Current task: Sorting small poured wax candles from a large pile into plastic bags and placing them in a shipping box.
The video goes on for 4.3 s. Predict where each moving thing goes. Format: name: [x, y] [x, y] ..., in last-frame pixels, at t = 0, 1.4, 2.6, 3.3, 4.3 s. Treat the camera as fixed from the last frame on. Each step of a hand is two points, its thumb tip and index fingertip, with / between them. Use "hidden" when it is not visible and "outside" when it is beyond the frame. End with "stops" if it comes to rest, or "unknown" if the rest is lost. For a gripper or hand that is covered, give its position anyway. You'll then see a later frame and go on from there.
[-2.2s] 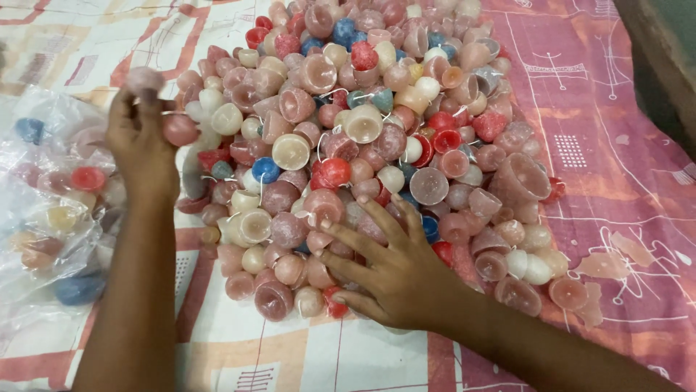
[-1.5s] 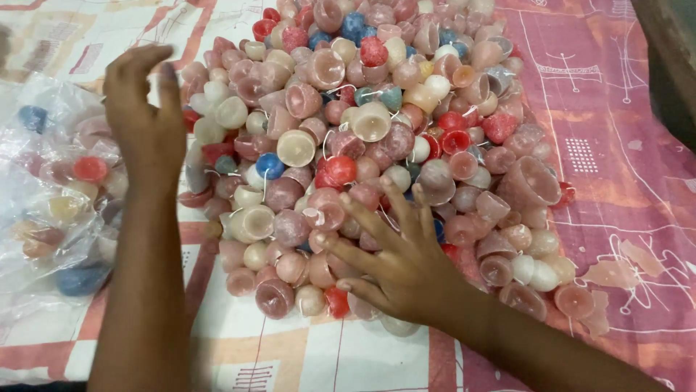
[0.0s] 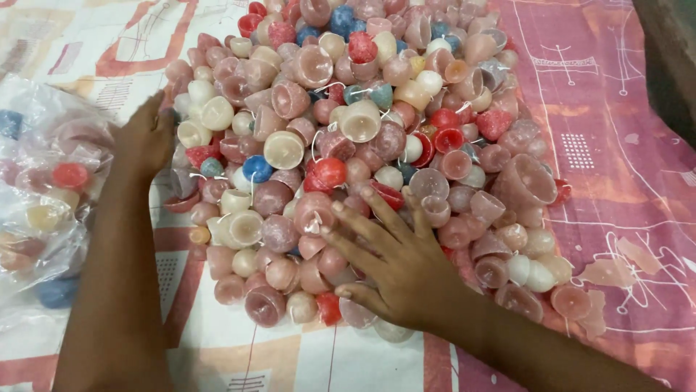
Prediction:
left hand: [164, 110]/[154, 91] [392, 210]/[396, 172] [562, 353]/[604, 353] [566, 352]/[608, 353] [562, 353]/[597, 353]

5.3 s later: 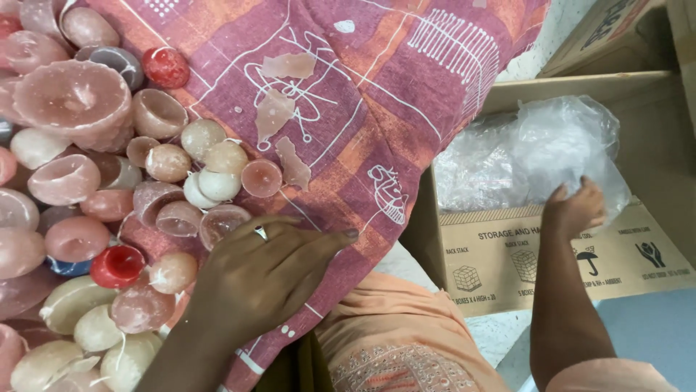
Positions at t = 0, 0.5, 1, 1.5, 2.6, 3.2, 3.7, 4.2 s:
clear zip bag with red seal: hidden hidden hidden hidden [549, 181] [273, 65] outside outside
clear plastic bag: [576, 163] [613, 112] hidden hidden hidden hidden hidden hidden
left hand: [320, 254]/[340, 233] [332, 248]/[346, 230] [311, 242]/[331, 222] [315, 235]/[326, 212] [301, 232]/[314, 208] [237, 253]/[1, 114] unknown
right hand: [558, 188]/[581, 179] [633, 122]/[649, 119] [461, 168]/[463, 157] [502, 150]/[515, 138] [562, 188]/[557, 188] [347, 25]/[336, 20] outside outside

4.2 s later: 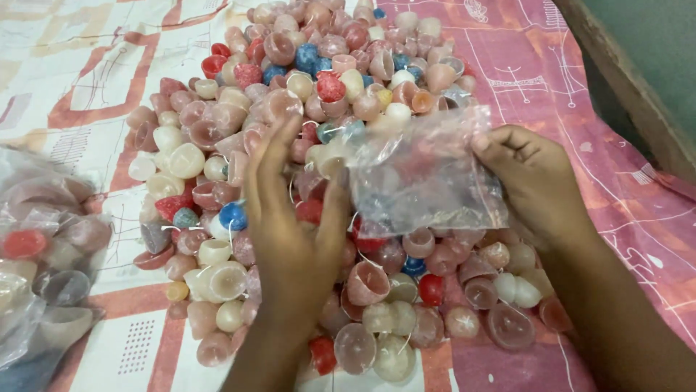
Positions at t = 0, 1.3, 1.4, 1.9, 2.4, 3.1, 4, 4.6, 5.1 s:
clear zip bag with red seal: [424, 174] [406, 119] [422, 131] [404, 140] [398, 167] [455, 213] [436, 204] [476, 191] [473, 173]
small red candle: [521, 206] [521, 206] [521, 206] [521, 206] [521, 206] [553, 175] [452, 202] [464, 186] [476, 169]
left hand: [357, 199]/[315, 134] [377, 206]/[391, 170] [381, 210]/[395, 166] [438, 246]/[455, 207] [375, 219]/[408, 179] [383, 214]/[451, 161] [388, 211]/[425, 150] [405, 202]/[466, 153] [398, 193]/[446, 137]
right hand: [481, 146]/[473, 151] [449, 195]/[469, 177] [457, 212]/[493, 209] [417, 229]/[414, 191] [561, 188]/[559, 163] [551, 191]/[555, 160] [458, 222]/[451, 167] [510, 199]/[541, 156] [484, 230]/[465, 188]

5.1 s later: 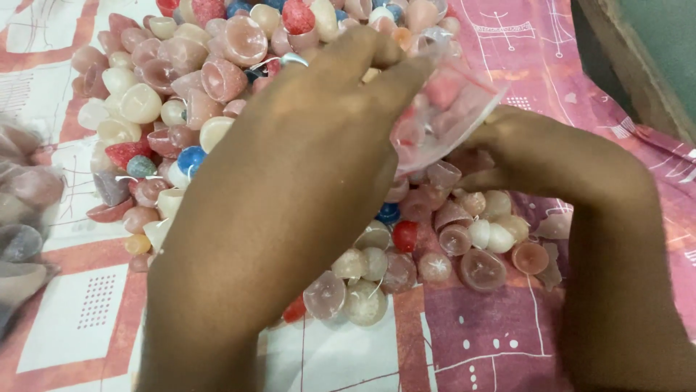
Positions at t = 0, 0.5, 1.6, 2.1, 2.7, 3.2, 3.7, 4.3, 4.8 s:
clear zip bag with red seal: [446, 111] [454, 148] [436, 86] [438, 114] [424, 138] [438, 129] stops
small red candle: [444, 87] hidden [406, 108] [402, 100] [407, 108] [410, 113] stops
dusty pink cup candle: [443, 176] [595, 170] hidden hidden hidden hidden hidden hidden hidden
left hand: [365, 136]/[417, 68] [382, 169]/[425, 103] [368, 111]/[404, 7] [369, 139]/[408, 58] [395, 146]/[410, 97] [381, 141]/[409, 90] [383, 139]/[407, 92] [384, 150]/[404, 95] [384, 148]/[405, 98]
right hand: [462, 191]/[444, 148] [592, 232]/[573, 138] [392, 211]/[390, 165] [468, 262]/[431, 213] [438, 139]/[444, 114] [469, 191]/[462, 170] [450, 211]/[465, 204] [460, 205]/[471, 179] [456, 207]/[455, 184]

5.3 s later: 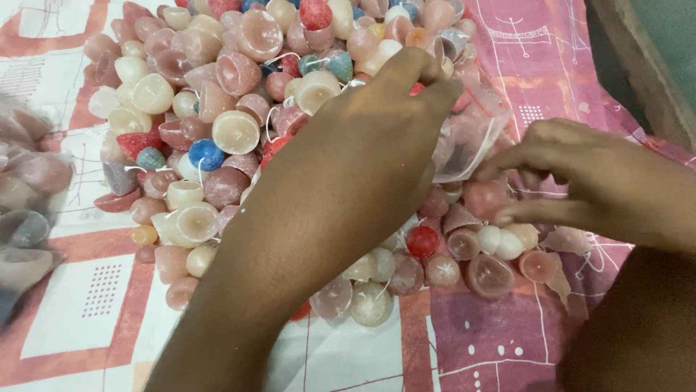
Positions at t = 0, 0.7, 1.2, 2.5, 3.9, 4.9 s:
clear zip bag with red seal: [471, 131] [481, 157] [467, 149] [462, 153] [468, 167] outside
left hand: [412, 151]/[437, 98] [433, 149]/[415, 139] [427, 135]/[415, 122] [459, 130]/[434, 117] [452, 146]/[461, 124] outside
right hand: [513, 224]/[500, 174] [519, 163]/[539, 141] [504, 146]/[511, 102] [476, 126]/[487, 120] [477, 133]/[492, 115] [549, 84]/[547, 79]

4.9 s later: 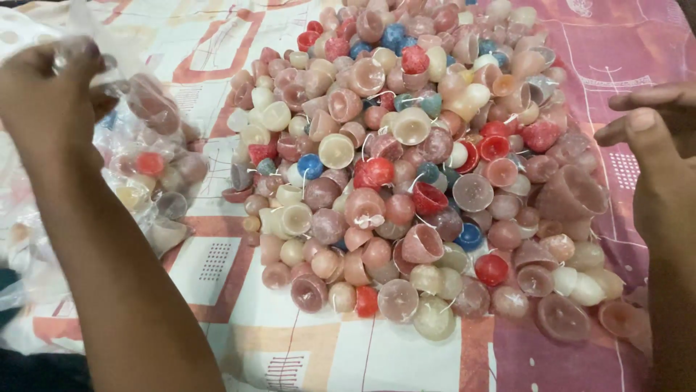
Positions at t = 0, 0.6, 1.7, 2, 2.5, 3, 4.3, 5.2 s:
clear zip bag with red seal: [125, 87] [172, 116] hidden hidden hidden hidden hidden hidden
left hand: [90, 52]/[88, 50] [208, 141]/[206, 127] [622, 362]/[651, 359] outside outside outside outside outside
right hand: [639, 118]/[639, 113] [631, 109]/[646, 101] outside outside outside outside outside outside

